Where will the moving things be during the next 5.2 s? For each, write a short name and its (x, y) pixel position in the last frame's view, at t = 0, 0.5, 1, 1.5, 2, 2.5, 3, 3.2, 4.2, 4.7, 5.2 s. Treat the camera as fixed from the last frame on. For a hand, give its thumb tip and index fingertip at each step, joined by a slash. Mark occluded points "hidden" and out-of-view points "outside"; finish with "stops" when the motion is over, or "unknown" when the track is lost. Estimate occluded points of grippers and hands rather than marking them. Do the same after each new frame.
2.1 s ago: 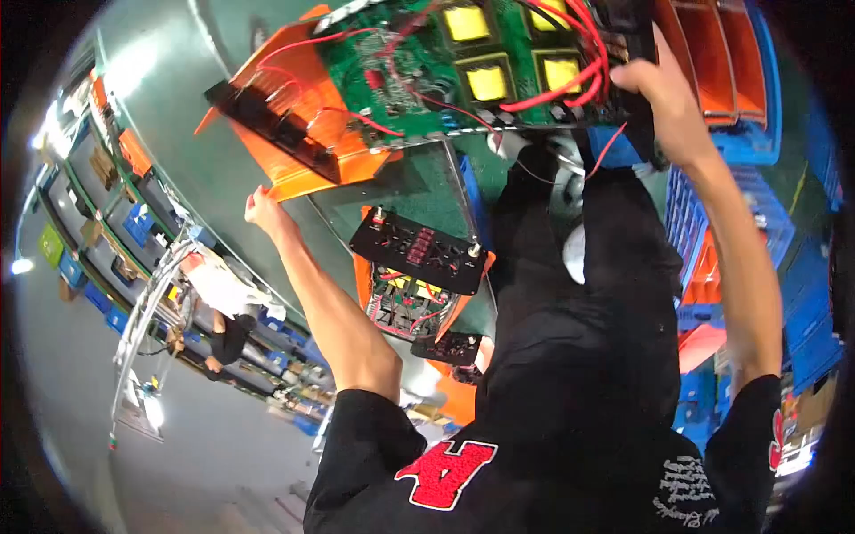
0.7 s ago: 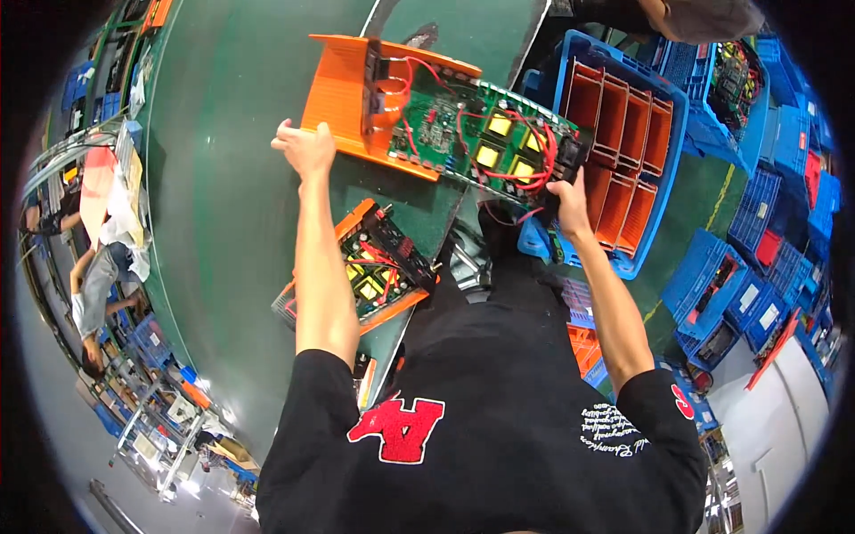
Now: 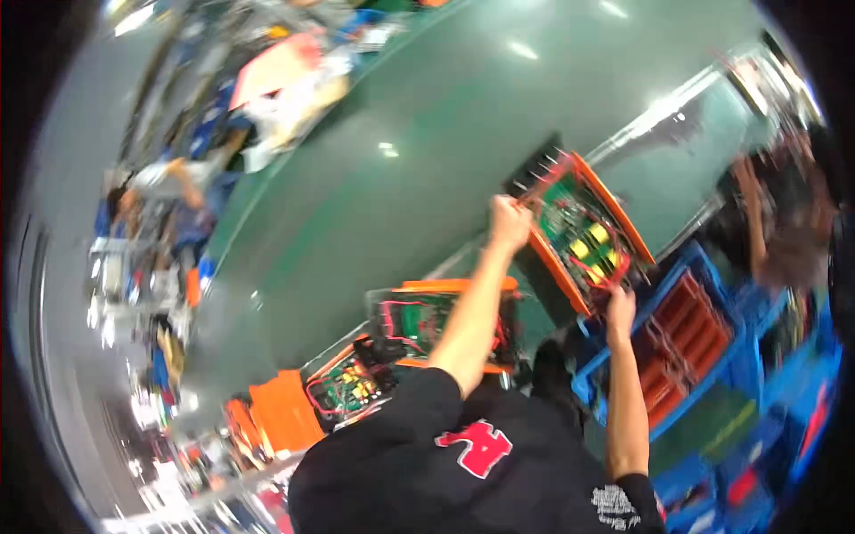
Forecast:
green circuit board with black end panels: (577, 230) (567, 232) (573, 228) (537, 224) (527, 219) (562, 222) (578, 202) (581, 210) (564, 230) (581, 242) (562, 227)
orange metal base casing: (572, 243) (565, 243) (563, 236) (535, 222) (524, 227) (569, 220) (584, 203) (586, 211) (567, 235) (582, 248) (566, 234)
left hand: (526, 208)/(515, 202) (521, 226)/(508, 219) (502, 216)/(488, 205) (452, 196)/(448, 191) (487, 210)/(474, 203) (397, 347)/(394, 344) (466, 481)/(465, 483) (477, 476)/(476, 479) (434, 451)/(434, 451) (431, 440)/(436, 441) (427, 445)/(434, 446)
right hand: (616, 283)/(611, 284) (614, 278)/(617, 277) (590, 279)/(621, 283) (555, 307)/(586, 300) (568, 317)/(584, 315) (571, 228)/(565, 224) (550, 225)/(563, 226) (552, 226)/(565, 226) (560, 248)/(552, 240) (580, 262)/(574, 260) (573, 254)/(568, 253)

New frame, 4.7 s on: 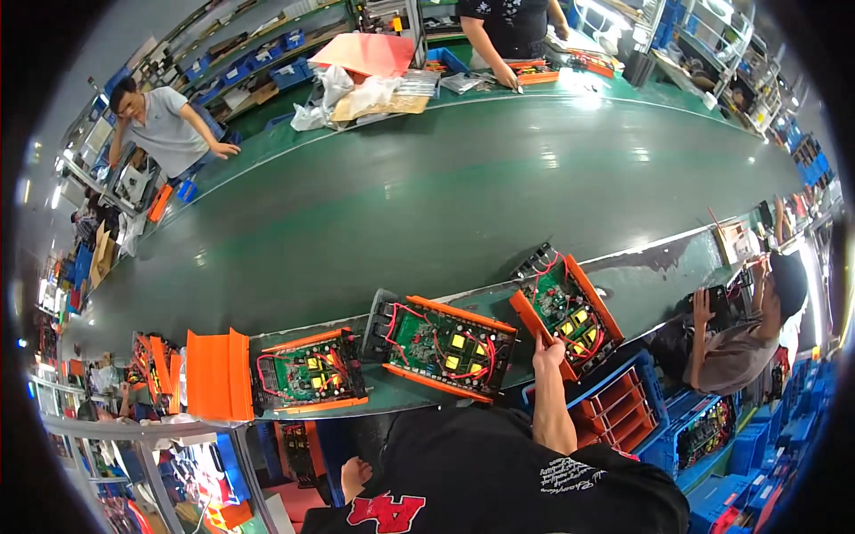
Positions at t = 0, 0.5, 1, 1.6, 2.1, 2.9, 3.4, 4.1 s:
green circuit board with black end panels: (568, 316) (559, 299) (517, 264) (546, 278) (575, 317) stops
orange metal base casing: (565, 322) (557, 306) (520, 271) (545, 286) (572, 324) stops
left hand: (360, 456)/(363, 459) (353, 461)/(360, 464) (356, 471)/(362, 474) (363, 476)/(367, 480) (353, 461)/(360, 462) (380, 457)/(383, 455) (300, 450)/(309, 457) (252, 395)/(240, 395)
right hand: (557, 334)/(552, 331) (555, 325)/(551, 324) (535, 292)/(532, 293) (554, 310)/(553, 310) (575, 348)/(572, 347) (555, 329)/(539, 338) (543, 337)/(532, 345) (501, 443)/(499, 452)

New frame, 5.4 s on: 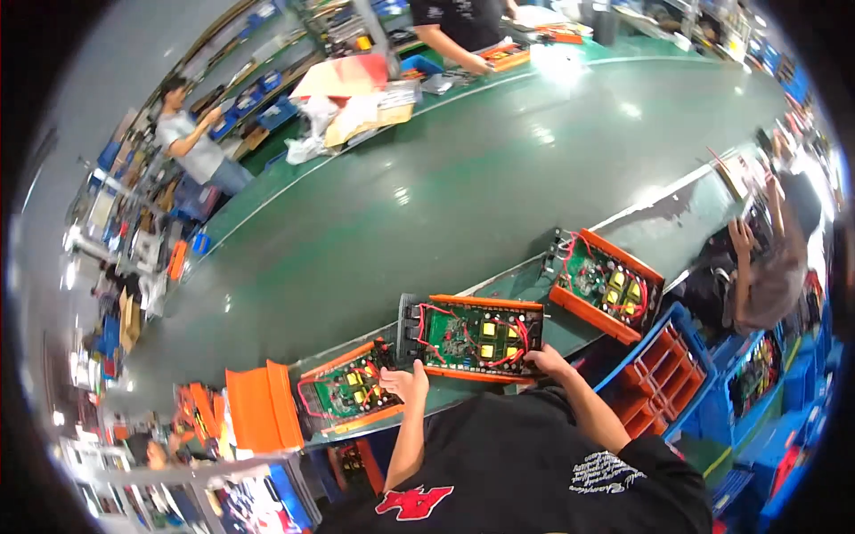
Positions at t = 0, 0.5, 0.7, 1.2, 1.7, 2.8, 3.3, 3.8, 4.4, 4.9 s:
open orange inverter unit: (477, 338) (468, 338) (469, 338) (471, 337) (474, 335) (473, 344) (473, 343) (472, 343) (464, 349) (470, 342)
left hand: (421, 360)/(385, 368) (427, 375)/(388, 395) (451, 374)/(423, 384) (461, 364)/(464, 369) (465, 362)/(467, 367) (466, 364)/(468, 368) (466, 364)/(469, 367) (467, 362)/(470, 368) (469, 363)/(474, 367) (416, 380)/(428, 385)
right hand: (528, 348)/(533, 350) (516, 356)/(519, 354) (518, 353)/(523, 353) (527, 352)/(525, 356) (530, 350)/(534, 355) (539, 351)/(544, 355) (536, 347)/(541, 347) (535, 354)/(542, 358) (502, 369)/(493, 376) (526, 359)/(520, 360)

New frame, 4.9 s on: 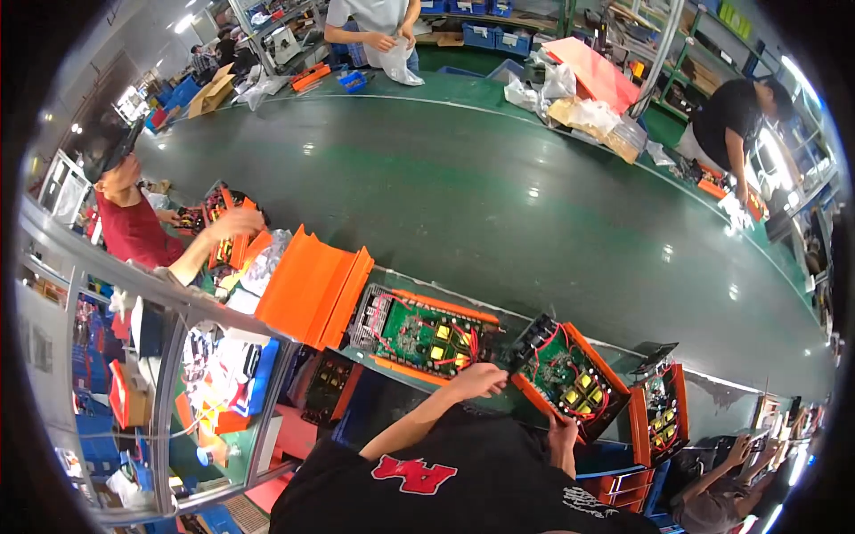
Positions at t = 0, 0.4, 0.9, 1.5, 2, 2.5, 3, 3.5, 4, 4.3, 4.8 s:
open orange inverter unit: (568, 378) (566, 332) (544, 224) (477, 130) (467, 100) (454, 90) stops
open orange inverter unit: (427, 338) (427, 338) (427, 338) (427, 338) (427, 338) (427, 338) (427, 338) (427, 338) (432, 342) (452, 346) (514, 367)
orange ribbed metal cover: (313, 288) (313, 288) (313, 288) (313, 288) (313, 288) (313, 288) (315, 285) (324, 286) (282, 259) (266, 288) (349, 293)
left hand: (507, 373)/(506, 381) (470, 290)/(467, 296) (477, 220)/(493, 232) (393, 206)/(390, 205) (345, 322)/(323, 315) (352, 322)/(338, 320) (297, 301)/(274, 289) (288, 273)/(283, 278) (255, 276)/(242, 274) (244, 319)/(236, 314) (342, 330)/(321, 329)
right hand: (566, 415)/(562, 412) (571, 383)/(567, 379) (583, 285)/(579, 285) (505, 158)/(497, 162) (492, 112)/(486, 116) (492, 149)/(487, 143) (349, 285)/(354, 290) (380, 288)/(395, 283) (476, 317)/(486, 313) (505, 328)/(516, 328) (451, 314)/(465, 279)

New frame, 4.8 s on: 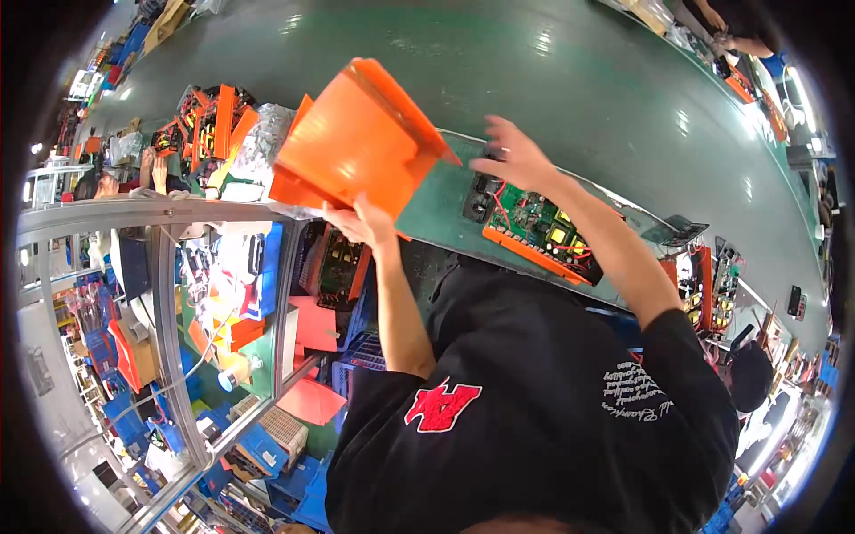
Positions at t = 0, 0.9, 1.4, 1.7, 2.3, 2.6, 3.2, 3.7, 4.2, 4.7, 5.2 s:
orange ribbed metal cover: (365, 144) (403, 157) (377, 159) (377, 159) (377, 159) (377, 159) (383, 147) (390, 150) (385, 132) (365, 127) (330, 114)
orange ribbed metal cover: (294, 174) (294, 174) (331, 161) (335, 155) (208, 36) (519, 53) (502, 124) (436, 144) (428, 150) (410, 156) (400, 135)
left hand: (359, 190)/(332, 196) (417, 217)/(398, 214) (306, 155)/(287, 161) (311, 141)/(296, 150) (138, 55)/(122, 79) outside/(313, 11) (365, 140)/(336, 144) (389, 138)/(378, 146) (416, 162)/(364, 120) (419, 141)/(375, 109) (553, 261)/(549, 260)
right hand: (487, 160)/(497, 123) (432, 142)/(427, 134) (480, 179)/(482, 165) (530, 198)/(534, 192) (561, 75)/(555, 55) outside (534, 97)/(519, 98) (431, 140)/(421, 142) (425, 158)/(423, 162) (525, 224)/(527, 223) (566, 285)/(575, 273)

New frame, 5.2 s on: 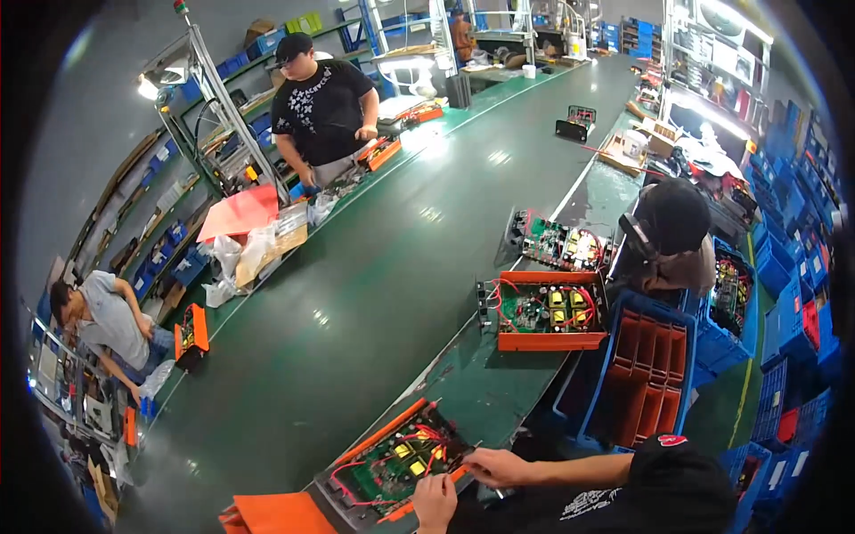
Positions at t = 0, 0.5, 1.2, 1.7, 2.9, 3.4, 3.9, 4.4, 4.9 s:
left hand: (447, 478)/(446, 479) outside/(471, 523) outside/(456, 533) outside (519, 532)/(517, 523) (512, 531)/outside outside outside (478, 532)/outside
right hand: (478, 473)/(469, 461) (592, 490)/(593, 485) (591, 501)/(592, 498) (550, 506)/(546, 496) (544, 517)/(531, 513) (560, 508)/(554, 504) (586, 491)/(590, 488) (581, 502)/(595, 493) (550, 513)/(568, 512)

